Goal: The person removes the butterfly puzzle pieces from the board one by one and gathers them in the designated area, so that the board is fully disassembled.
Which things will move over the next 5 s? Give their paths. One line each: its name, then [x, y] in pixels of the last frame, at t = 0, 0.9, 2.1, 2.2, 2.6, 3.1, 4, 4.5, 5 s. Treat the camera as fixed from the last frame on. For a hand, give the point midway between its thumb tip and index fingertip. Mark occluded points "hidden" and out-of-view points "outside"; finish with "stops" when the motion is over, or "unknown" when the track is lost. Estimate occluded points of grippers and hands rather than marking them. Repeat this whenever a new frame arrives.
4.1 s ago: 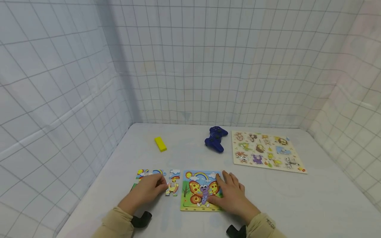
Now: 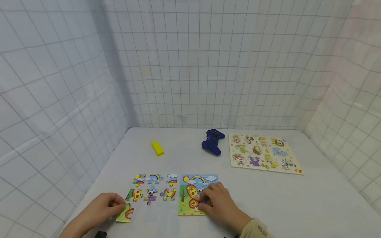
purple butterfly body puzzle piece: [201, 205] [201, 205] [201, 205] [201, 205] [201, 205] [201, 205] [199, 200] [182, 195] [143, 215]
right hand: [193, 205] [194, 204] [204, 201] [204, 202] [203, 204] [202, 207] [203, 204] stops

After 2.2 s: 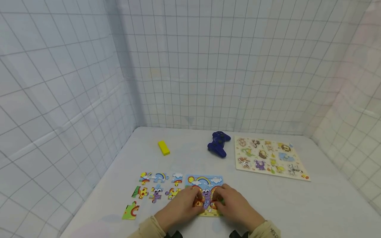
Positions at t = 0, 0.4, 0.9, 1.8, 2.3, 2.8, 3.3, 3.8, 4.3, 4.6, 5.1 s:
purple butterfly body puzzle piece: [206, 206] [206, 206] [205, 206] [203, 201] [187, 194] [149, 212] stops
left hand: [198, 204] [198, 204] [197, 204] [194, 194] [178, 187] [141, 202] [143, 204] [147, 200] [202, 208] [204, 210] [206, 208]
right hand: [208, 202] [207, 204] [206, 207] [207, 204] [207, 204] [206, 204] [207, 204] [206, 204] [207, 205] [208, 196] [213, 183]

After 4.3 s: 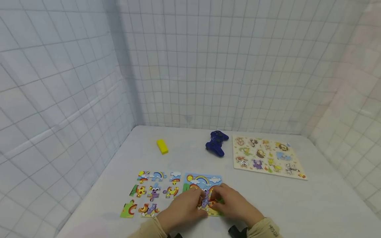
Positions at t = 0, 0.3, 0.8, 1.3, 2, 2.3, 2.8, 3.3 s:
corner puzzle piece with orange wing circle: [215, 205] [214, 204] [215, 204] [214, 203] [208, 199] [193, 189] [167, 206] [168, 211]
left hand: [200, 206] [202, 208] [204, 206] [205, 199] [198, 192] [183, 183] [160, 198] [159, 205]
right hand: [205, 204] [206, 195] [211, 182] stops

